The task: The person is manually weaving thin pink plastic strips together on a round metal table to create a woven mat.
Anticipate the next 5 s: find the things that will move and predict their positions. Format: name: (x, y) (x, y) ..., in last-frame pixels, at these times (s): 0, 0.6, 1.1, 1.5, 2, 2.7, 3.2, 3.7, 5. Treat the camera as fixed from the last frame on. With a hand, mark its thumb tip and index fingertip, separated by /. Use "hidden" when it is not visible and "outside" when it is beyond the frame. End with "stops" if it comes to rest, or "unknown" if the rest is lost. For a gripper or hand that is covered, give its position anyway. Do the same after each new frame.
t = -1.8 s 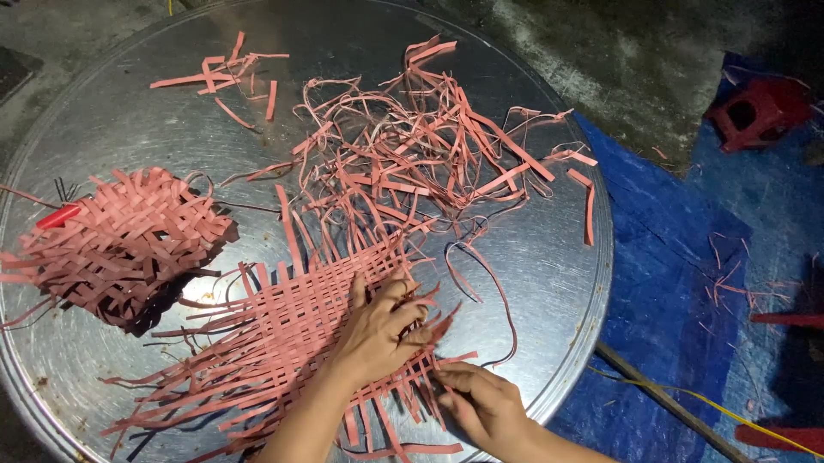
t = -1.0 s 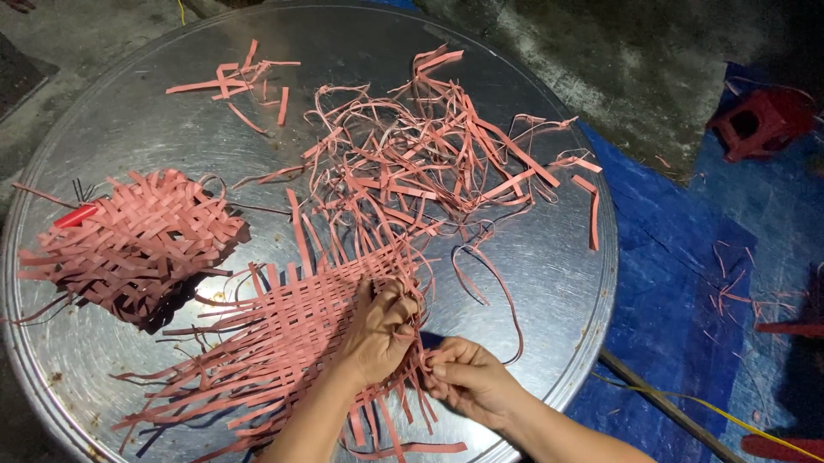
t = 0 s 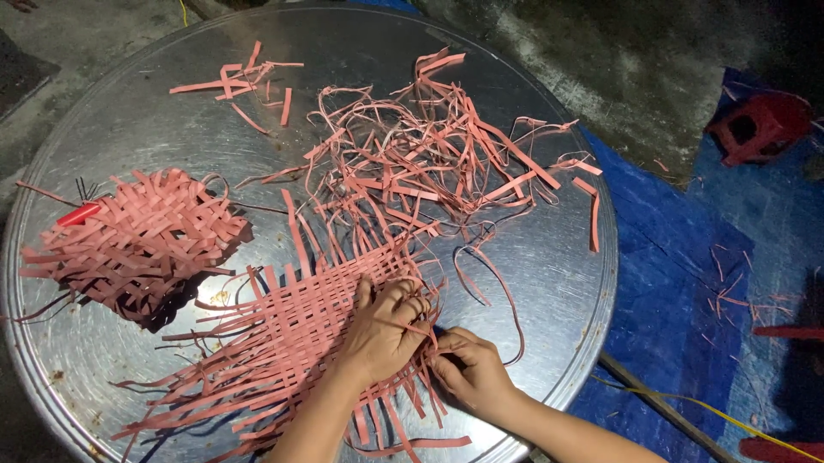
right hand: (431, 356)/(427, 354) (436, 359)/(428, 353) (433, 365)/(434, 360) (435, 361)/(440, 359) (435, 365)/(444, 361) (435, 365)/(440, 363) (441, 361)/(450, 361) (437, 365)/(445, 362) (453, 354)/(452, 367)

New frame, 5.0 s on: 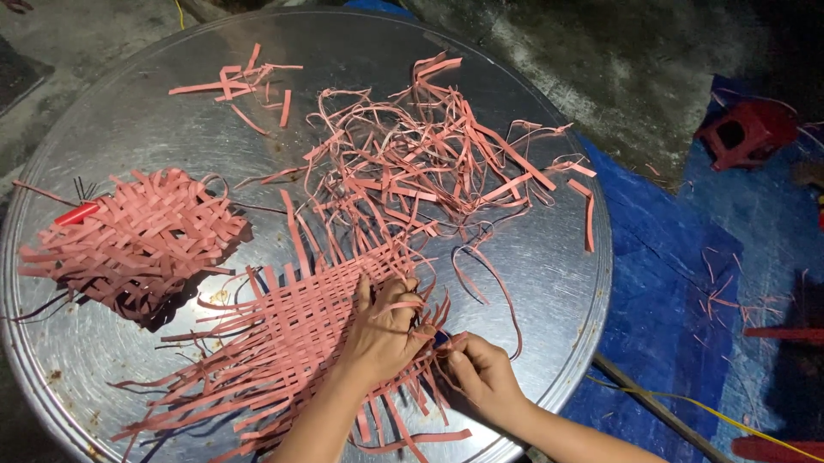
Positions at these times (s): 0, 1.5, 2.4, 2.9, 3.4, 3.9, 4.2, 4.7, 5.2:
left hand: (432, 327)/(417, 304) (415, 358)/(413, 362) (432, 342)/(422, 338) (427, 345)/(438, 324) (426, 338)/(426, 340) (426, 339)/(428, 335) (424, 343)/(423, 340) (423, 341)/(425, 333) (426, 368)/(407, 369)
right hand: (453, 352)/(452, 365) (445, 356)/(451, 352) (447, 346)/(454, 358) (447, 350)/(468, 364) (443, 364)/(438, 355) (460, 345)/(469, 339) (458, 333)/(474, 321) (450, 360)/(467, 337) (442, 363)/(446, 356)

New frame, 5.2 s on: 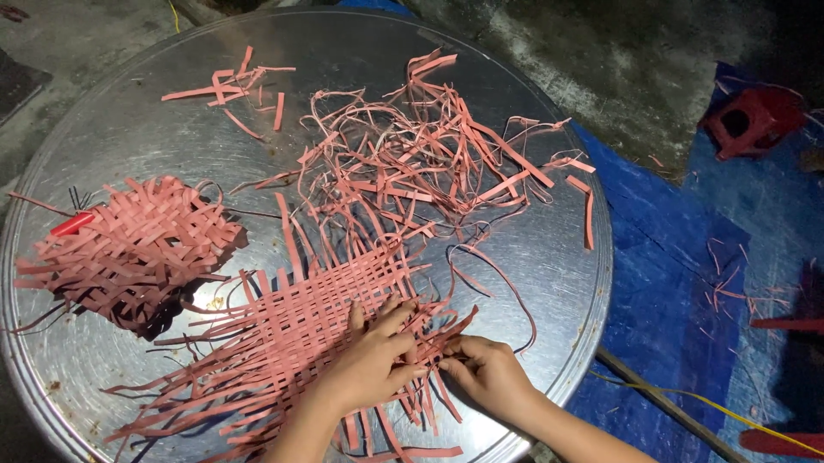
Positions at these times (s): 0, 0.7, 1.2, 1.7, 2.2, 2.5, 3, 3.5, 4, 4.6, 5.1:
flat pink woven mat with long loose strip ends: (327, 333) (327, 333) (327, 333) (328, 336) (329, 336) (327, 339) (322, 338) (315, 337) stops
left hand: (422, 371)/(403, 372) (399, 378)/(387, 380) (411, 373)/(397, 380) (404, 368)/(395, 380) (404, 394)/(393, 398) (411, 461)/(413, 448) (372, 406)/(375, 397) (379, 382)/(399, 377) (378, 386)/(366, 374) (380, 388)/(378, 380) (384, 388)/(381, 385)
right hand: (439, 365)/(443, 358) (438, 367)/(442, 355) (448, 371)/(454, 361) (424, 369)/(417, 365) (417, 360)/(421, 361) (420, 357)/(422, 361) (408, 362)/(415, 368) (407, 365)/(400, 363) (406, 366)/(402, 364) (397, 362)/(391, 357) (401, 369)/(399, 370)

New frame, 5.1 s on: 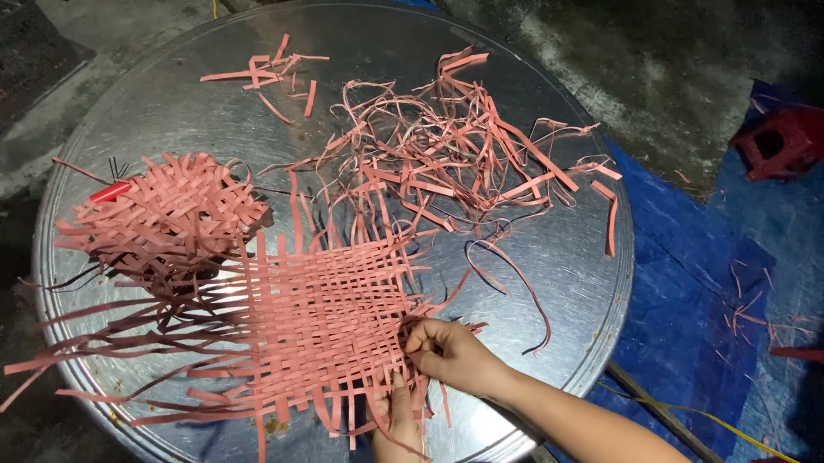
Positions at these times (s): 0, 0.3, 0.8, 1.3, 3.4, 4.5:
flat pink woven mat with long loose strip ends: (328, 322) (326, 322) (326, 322) (326, 324) (310, 348) (308, 344)
left hand: (395, 374)/(392, 373) (391, 375)/(385, 373) (391, 377)/(379, 368) (394, 377)/(407, 379) (345, 405)/(346, 399) (396, 386)/(380, 356)
right hand: (414, 357)/(411, 357) (408, 368)/(406, 360) (408, 361)/(413, 366) (411, 366)/(412, 357) (396, 250)/(399, 239) (400, 237)/(399, 242)

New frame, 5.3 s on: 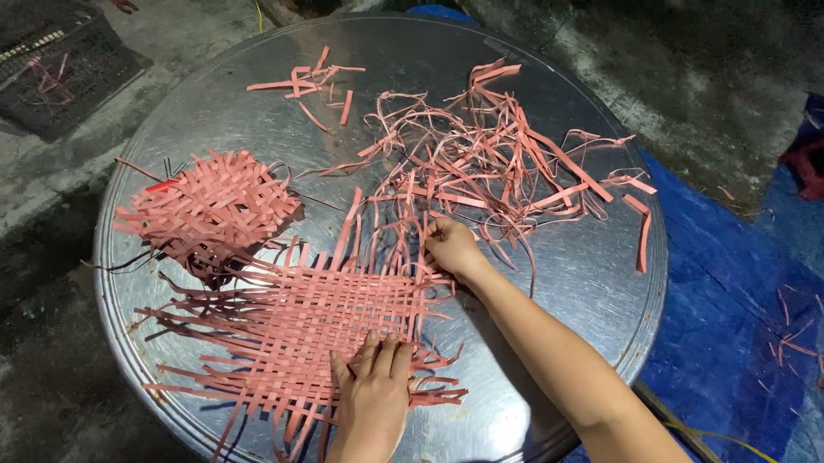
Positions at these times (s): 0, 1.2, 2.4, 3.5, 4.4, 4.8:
left hand: (397, 378)/(407, 349) (409, 341)/(414, 312) (402, 352)/(427, 309) (393, 375)/(393, 385) (397, 408)/(400, 399) (395, 406)/(397, 406)
right hand: (430, 242)/(429, 241) (429, 241)/(432, 243) (437, 239)/(433, 207) (402, 404)/(404, 397) (454, 401)/(450, 386) (423, 420)/(407, 409)

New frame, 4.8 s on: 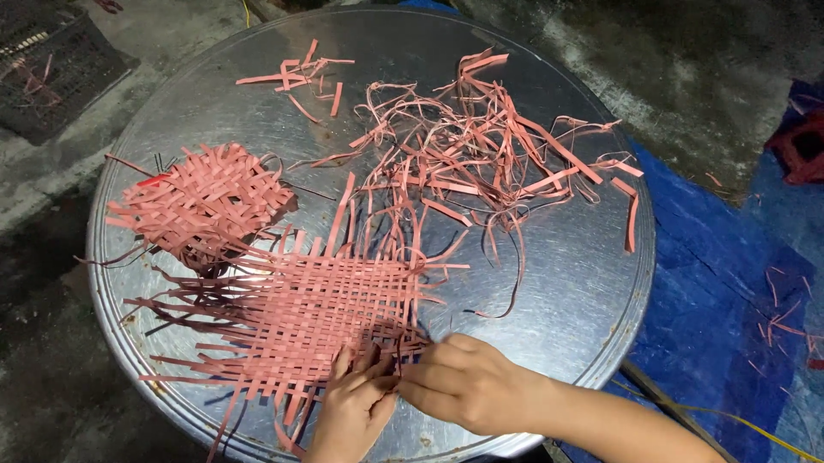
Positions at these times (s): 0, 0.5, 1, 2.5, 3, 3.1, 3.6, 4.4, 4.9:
left hand: (391, 387)/(394, 387) (393, 390)/(391, 392) (387, 384)/(389, 377) (376, 380)/(381, 376) (366, 370)/(370, 381) (365, 368)/(368, 379) (360, 362)/(366, 370) (358, 364)/(365, 374) (359, 360)/(366, 368)
right hand: (417, 391)/(402, 382) (393, 381)/(406, 377) (420, 417)/(403, 393) (409, 382)/(402, 382) (385, 377)/(390, 381) (386, 377)/(385, 379) (385, 383)/(387, 378) (389, 381)/(392, 384) (390, 381)/(390, 385)

